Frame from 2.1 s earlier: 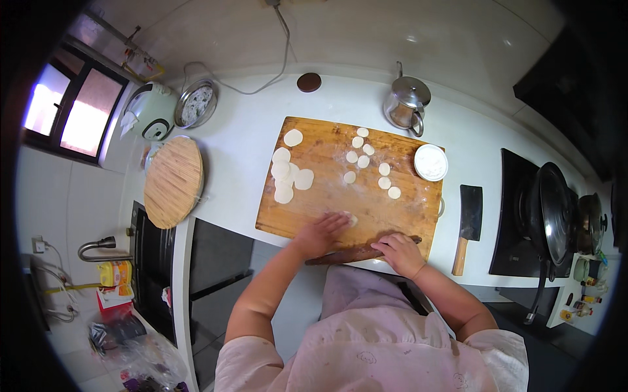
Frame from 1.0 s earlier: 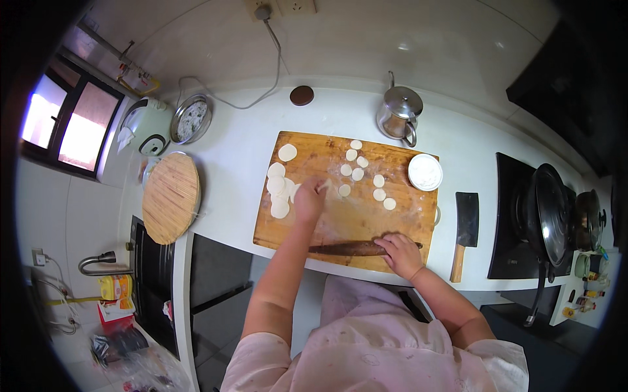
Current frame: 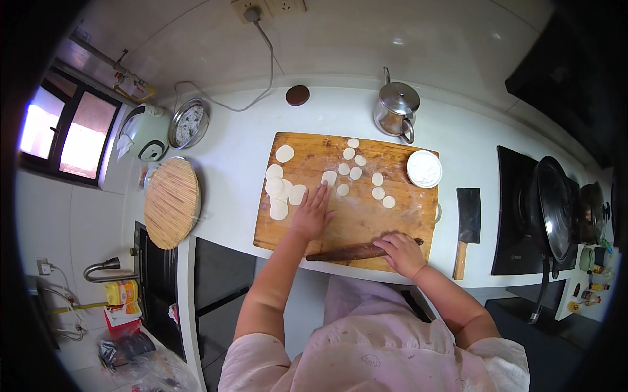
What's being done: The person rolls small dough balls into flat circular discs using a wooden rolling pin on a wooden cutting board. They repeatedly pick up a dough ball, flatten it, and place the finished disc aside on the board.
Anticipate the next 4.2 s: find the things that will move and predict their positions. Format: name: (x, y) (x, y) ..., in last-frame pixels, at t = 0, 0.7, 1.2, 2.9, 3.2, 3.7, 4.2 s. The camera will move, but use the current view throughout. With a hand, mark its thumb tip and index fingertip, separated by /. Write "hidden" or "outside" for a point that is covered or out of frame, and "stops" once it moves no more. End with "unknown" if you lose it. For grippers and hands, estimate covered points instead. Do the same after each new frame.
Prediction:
dark wooden rolling pin: (362, 252) (362, 254) (365, 235) (358, 237) (359, 249) (352, 219) (354, 221)
white dough disc: (329, 178) (331, 212) (353, 223) (353, 223) (354, 223) (343, 225) (343, 225)
left hand: (332, 213)/(327, 186) (337, 238)/(341, 211) (333, 249)/(327, 221) (342, 235)/(345, 214) (349, 236)/(357, 219) (334, 224)/(320, 199) (338, 226)/(327, 199)
right hand: (384, 258)/(376, 242) (385, 257)/(374, 244) (383, 243)/(374, 227) (375, 250)/(373, 227) (377, 257)/(369, 244) (364, 218)/(362, 194) unknown

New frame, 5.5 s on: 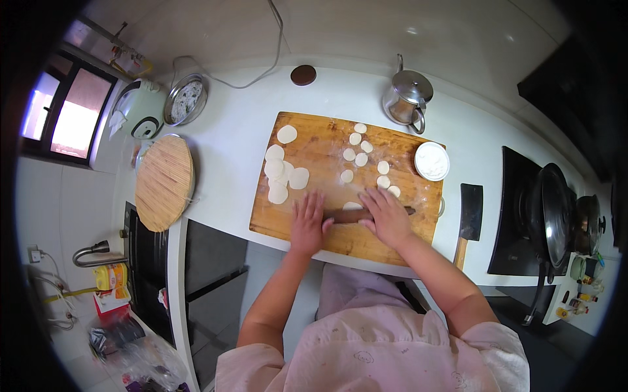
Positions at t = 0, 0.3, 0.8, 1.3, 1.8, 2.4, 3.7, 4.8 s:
dark wooden rolling pin: (353, 216) (353, 209) (356, 237) (358, 220) (357, 222) (356, 226) (357, 205) (352, 237)
white dough disc: (352, 209) (352, 209) (352, 209) (352, 209) (352, 209) (365, 227) (360, 216) (313, 159)
left hand: (330, 220)/(321, 195) (332, 205)/(322, 179) (348, 240)/(341, 214) (342, 226)/(336, 200) (342, 228)/(336, 199) (343, 229)/(343, 206) (342, 205)/(337, 173) (312, 162)/(316, 151)
right hand: (364, 220)/(364, 195) (364, 204)/(369, 175) (380, 248)/(374, 232) (381, 227)/(378, 207) (373, 241)/(380, 211) (376, 245)/(377, 222) (374, 203)/(388, 182) (373, 249)/(376, 234)

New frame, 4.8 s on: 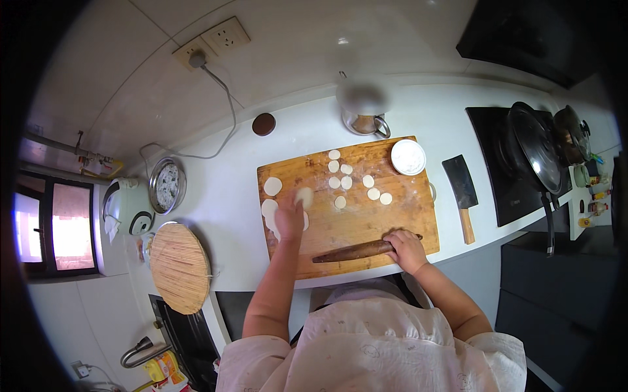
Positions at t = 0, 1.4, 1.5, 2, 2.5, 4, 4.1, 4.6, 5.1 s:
dark wooden rolling pin: (366, 250) (362, 235) (360, 234) (361, 240) (365, 244) (360, 233) (360, 223) (358, 226) (360, 241)
white dough disc: (304, 198) (284, 189) stops
white dough disc: (339, 202) (339, 202) (339, 202) (339, 202) (355, 247) (356, 229) stops
left hand: (305, 200)/(304, 190) (342, 251)/(335, 221) (341, 249)/(332, 220) (349, 247)/(341, 221) (356, 238)/(349, 236) (340, 244)/(334, 217) (344, 226)/(333, 199) (344, 235)/(327, 209) (357, 233)/(351, 213)
right hand: (388, 253)/(386, 239) (377, 240)/(381, 214) (373, 235)/(378, 209) (375, 248)/(379, 222) (380, 245)/(374, 236) (375, 236)/(376, 215) (376, 216)/(379, 194) (369, 218)/(372, 192) (374, 250)/(376, 228)

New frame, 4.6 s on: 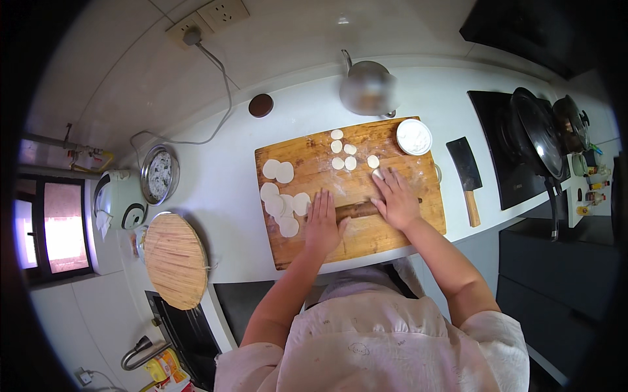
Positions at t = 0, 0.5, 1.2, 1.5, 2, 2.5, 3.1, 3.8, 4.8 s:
dark wooden rolling pin: (362, 210) (365, 225) (368, 235) (367, 236) (368, 236) (369, 237) (370, 239) (355, 205) (358, 232)
white dough disc: (359, 216) (360, 214) (356, 223) (335, 193) (342, 190) (342, 166) (349, 219) (349, 216) (348, 214)
small white dough piece: (338, 163) (338, 163) (338, 163) (338, 163) (338, 163) (354, 172) (374, 188) stops
small white dough piece: (350, 163) (350, 163) (350, 163) (350, 163) (350, 163) (364, 167) (376, 172) stops
left hand: (347, 219)/(329, 192) (361, 217)/(354, 196) (350, 216)/(345, 213) (335, 207)/(332, 194) (346, 212)/(344, 183) (355, 187)/(342, 160) (346, 239)/(352, 211) (338, 204)/(324, 177) (348, 209)/(346, 201)
right hand: (373, 201)/(376, 174) (379, 234)/(381, 211) (385, 240)/(382, 227) (386, 240)/(382, 228) (390, 240)/(387, 228) unknown

